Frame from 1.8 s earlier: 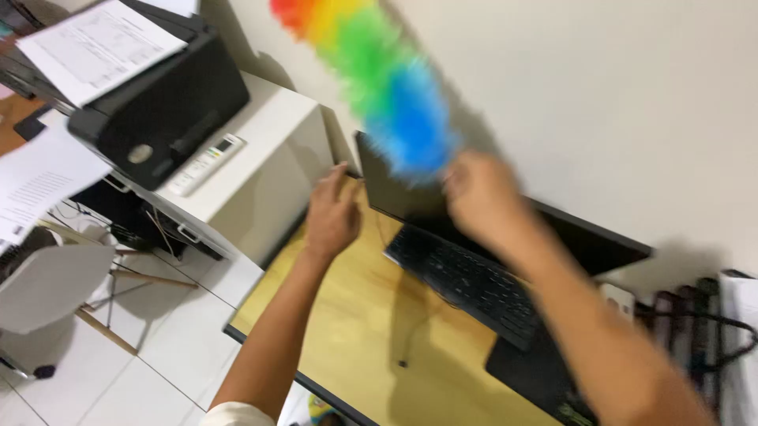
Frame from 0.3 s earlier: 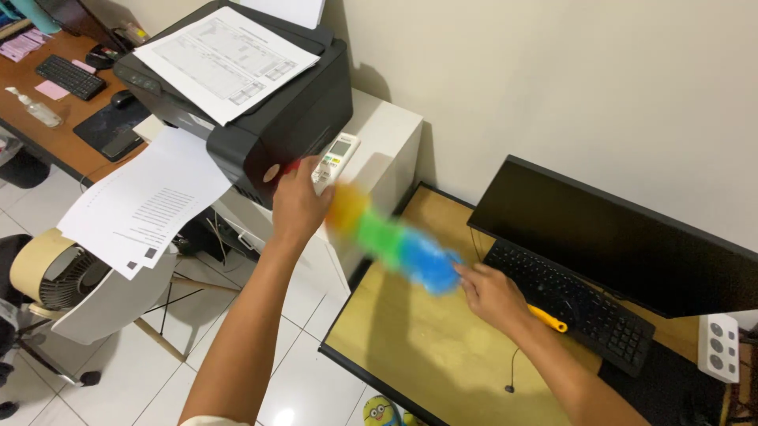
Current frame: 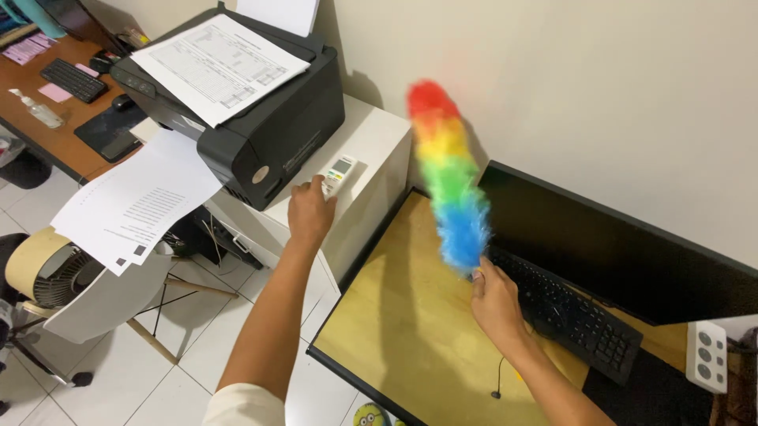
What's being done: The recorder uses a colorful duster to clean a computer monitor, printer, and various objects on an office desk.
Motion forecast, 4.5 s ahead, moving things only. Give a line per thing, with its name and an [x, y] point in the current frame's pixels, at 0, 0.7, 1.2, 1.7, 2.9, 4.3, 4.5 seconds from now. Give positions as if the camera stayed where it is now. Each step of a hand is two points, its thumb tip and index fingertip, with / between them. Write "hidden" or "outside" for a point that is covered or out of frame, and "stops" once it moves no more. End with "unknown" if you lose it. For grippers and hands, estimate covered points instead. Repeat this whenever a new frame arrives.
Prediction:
rainbow feather duster: [451, 183] [224, 61] [169, 54] [303, 79] [192, 18] [309, 128] [296, 124]
papers printed with tables: [220, 66] [220, 66] [220, 66] [220, 66] [257, 104] [243, 75] [231, 67]
white remote control: [334, 180] [312, 181] stops
left hand: [334, 201]/[322, 179] [229, 110]/[230, 102] [206, 112]/[214, 104] [201, 124]/[210, 109] [212, 60]/[200, 51] [181, 65]/[186, 46] [178, 60]/[186, 42]
right hand: [479, 273]/[480, 256] [347, 125]/[341, 104] [296, 115]/[289, 103] [391, 172]/[387, 151] [287, 83]/[288, 67] [307, 196]/[321, 198] [322, 168]/[335, 176]

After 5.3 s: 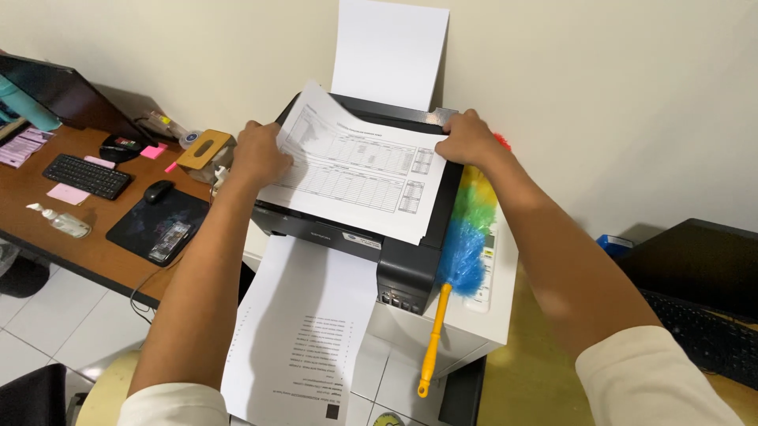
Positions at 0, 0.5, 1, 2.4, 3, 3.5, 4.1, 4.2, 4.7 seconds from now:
papers printed with tables: [361, 168] [340, 75] [341, 108] [348, 156] stops
printed sheets with QR codes: [302, 331] [302, 331] [302, 331] [302, 331] [295, 317] [299, 315] [216, 337] [232, 297] [371, 105]
black printer ink tank cover: [409, 264] [409, 264] [409, 264] [409, 264] [371, 285] [396, 258] [414, 265] stops
left hand: [286, 161]/[275, 137] [258, 101]/[252, 83] [266, 127]/[261, 113] [253, 184]/[239, 170] [239, 328]/[221, 319] [235, 342]/[230, 328] [96, 332]/[103, 293] [92, 290]/[88, 241] [267, 153]/[258, 139]
right hand: [442, 147]/[448, 129] [424, 58]/[422, 44] [422, 121]/[423, 107] [492, 214]/[506, 215] [377, 320]/[390, 310] [407, 268]/[403, 247] [320, 259]/[315, 194] [332, 221]/[338, 173] [467, 95]/[487, 66]

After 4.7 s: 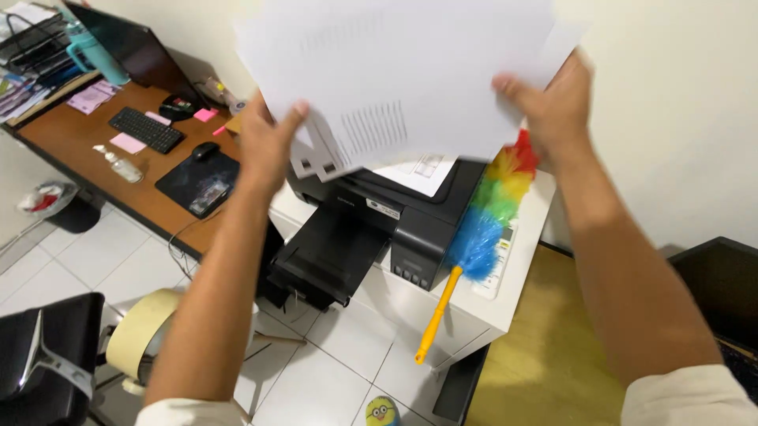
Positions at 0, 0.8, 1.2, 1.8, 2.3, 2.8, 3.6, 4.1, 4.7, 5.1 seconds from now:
rainbow feather duster: [494, 207] [494, 207] [494, 207] [494, 207] [494, 207] [494, 207] [494, 68] [441, 88] [398, 161] [359, 227]
printed sheets with QR codes: [403, 77] [419, 102] [415, 103] [388, 77] [374, 136] [380, 131] stops
left hand: [304, 109]/[298, 96] [332, 130]/[329, 117] [331, 136]/[330, 130] [343, 163]/[342, 171] [355, 183]/[358, 194] [345, 182]/[357, 195] [380, 181]/[372, 167] [390, 188]/[381, 181] [372, 192]/[371, 177] [222, 233]/[221, 227]
right hand: [492, 77]/[517, 52] [498, 120]/[501, 97] [489, 133]/[490, 116] unknown

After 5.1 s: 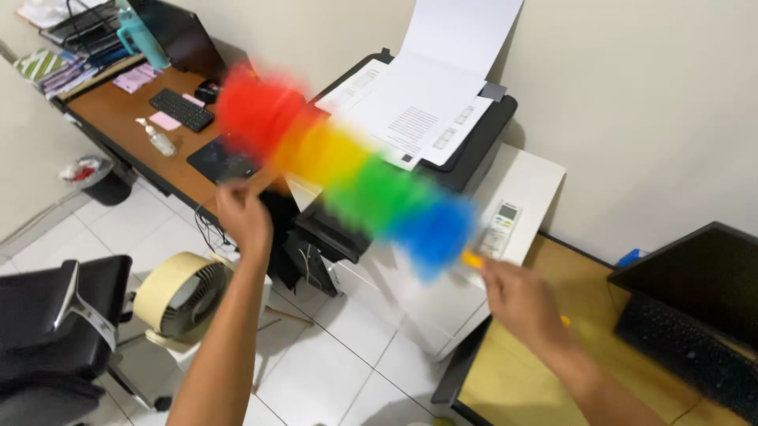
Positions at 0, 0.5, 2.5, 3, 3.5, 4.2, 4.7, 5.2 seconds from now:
rainbow feather duster: [373, 189] [371, 233] hidden [303, 268] [294, 204] [307, 159] [325, 105] [304, 95]
small red and white box: hidden hidden hidden [334, 126] [334, 126] [284, 112] [222, 113] [220, 117]
left hand: [249, 192]/[249, 188] [316, 261]/[325, 254] [350, 234]/[356, 238] [306, 207]/[315, 206] [305, 136]/[309, 120] [291, 121]/[290, 104] [232, 122]/[230, 104] [228, 125]/[227, 106]
right hand: [487, 268]/[481, 256] [441, 319]/[449, 313] unknown

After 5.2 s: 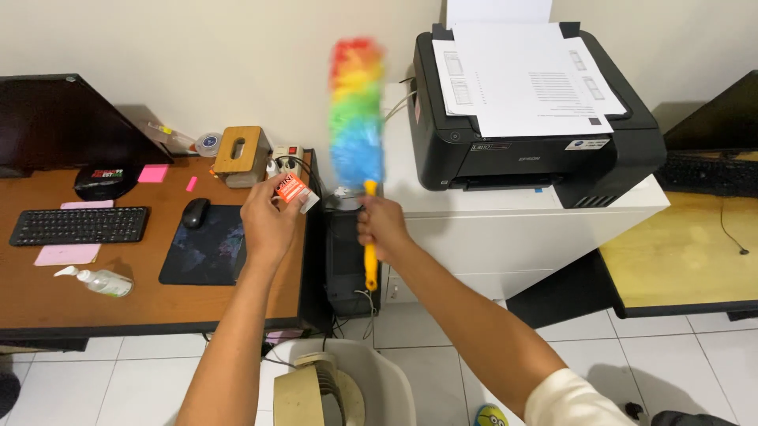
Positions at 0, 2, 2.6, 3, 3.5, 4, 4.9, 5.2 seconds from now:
rainbow feather duster: [356, 116] hidden [673, 300] [677, 89] [672, 228] [537, 286] [416, 183] [370, 141]
small red and white box: [295, 193] [590, 86] hidden hidden [671, 83] hidden hidden hidden
left hand: [302, 197]/[285, 175] [595, 80]/[596, 64] [542, 90]/[537, 80] [611, 99]/[602, 83] [641, 131]/[650, 122] [502, 283]/[511, 270] [427, 348]/[423, 323] [370, 334]/[366, 314]

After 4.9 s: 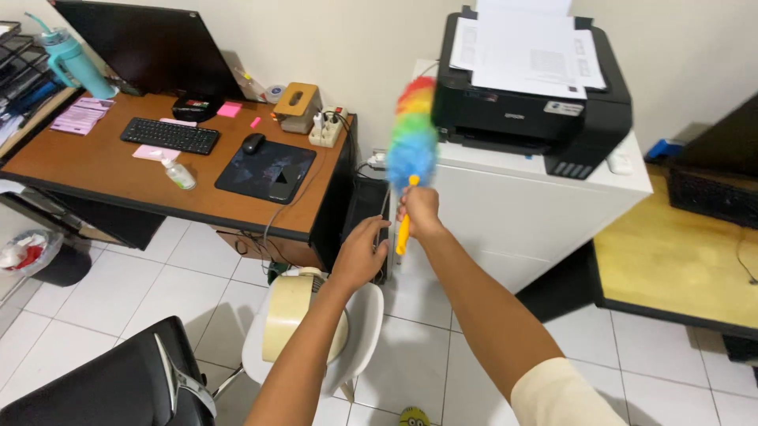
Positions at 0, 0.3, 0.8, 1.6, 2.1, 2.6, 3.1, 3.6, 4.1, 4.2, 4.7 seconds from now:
rainbow feather duster: [415, 130] [386, 93] [345, 169] [372, 247] [363, 291] [357, 333] [254, 318] [283, 328] [309, 254] [288, 258] [289, 218]
black leather office chair: [107, 385] [107, 385] [107, 385] [107, 385] [107, 385] outside [85, 417] [59, 421] [17, 416] [29, 405] [64, 356]
left hand: [385, 244]/[387, 224] [347, 230]/[348, 215] [286, 236]/[290, 229] [292, 318]/[294, 309] [298, 384]/[298, 366] outside outside outside outside/[108, 420] [123, 425]/[121, 404] [149, 385]/[150, 379]
right hand: [406, 196]/[401, 193] [392, 158]/[387, 159] [355, 224]/[359, 230] [423, 290]/[427, 290] [390, 295]/[392, 294] [385, 319]/[389, 312] [335, 362]/[341, 348] [311, 404]/[319, 398] [300, 321]/[307, 324] [295, 316]/[303, 319] [287, 273]/[294, 277]

